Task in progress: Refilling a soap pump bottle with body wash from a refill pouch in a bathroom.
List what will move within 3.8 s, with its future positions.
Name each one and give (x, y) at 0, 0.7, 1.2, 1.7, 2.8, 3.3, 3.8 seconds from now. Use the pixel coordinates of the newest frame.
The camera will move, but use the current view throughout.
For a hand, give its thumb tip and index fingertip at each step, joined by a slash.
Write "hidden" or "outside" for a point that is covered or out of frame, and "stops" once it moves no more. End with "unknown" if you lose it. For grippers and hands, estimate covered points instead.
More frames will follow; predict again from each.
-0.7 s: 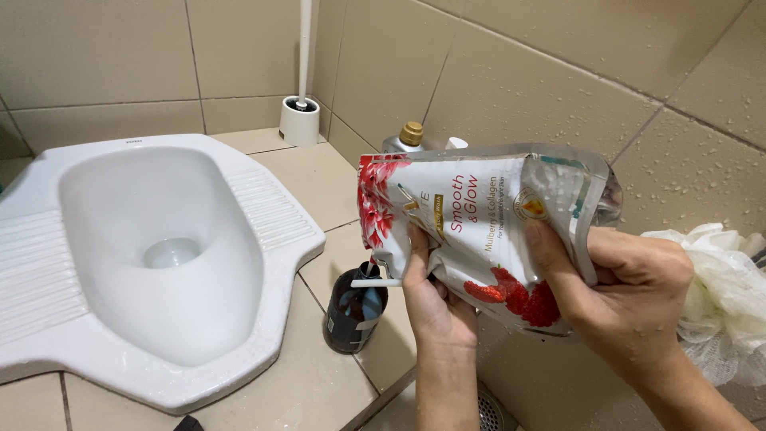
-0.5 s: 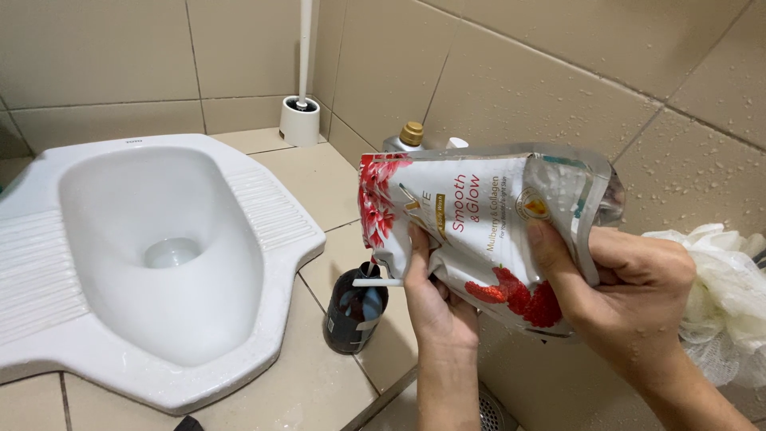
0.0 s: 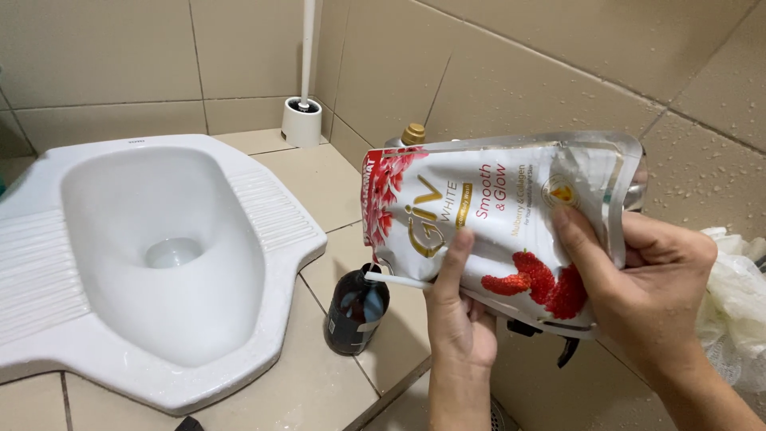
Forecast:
black pump head with white tube: (413, 283) (412, 284) (390, 282) (386, 287) stops
left hand: (470, 247)/(451, 233) (443, 235)/(466, 221) (399, 228)/(429, 223) (392, 233)/(416, 219) (401, 239)/(416, 231) stops
right hand: (565, 218)/(561, 229) (563, 223)/(561, 218) (575, 219)/(573, 218) (557, 225)/(558, 242) (550, 231)/(555, 250) (548, 231)/(571, 272) (545, 232)/(566, 268)

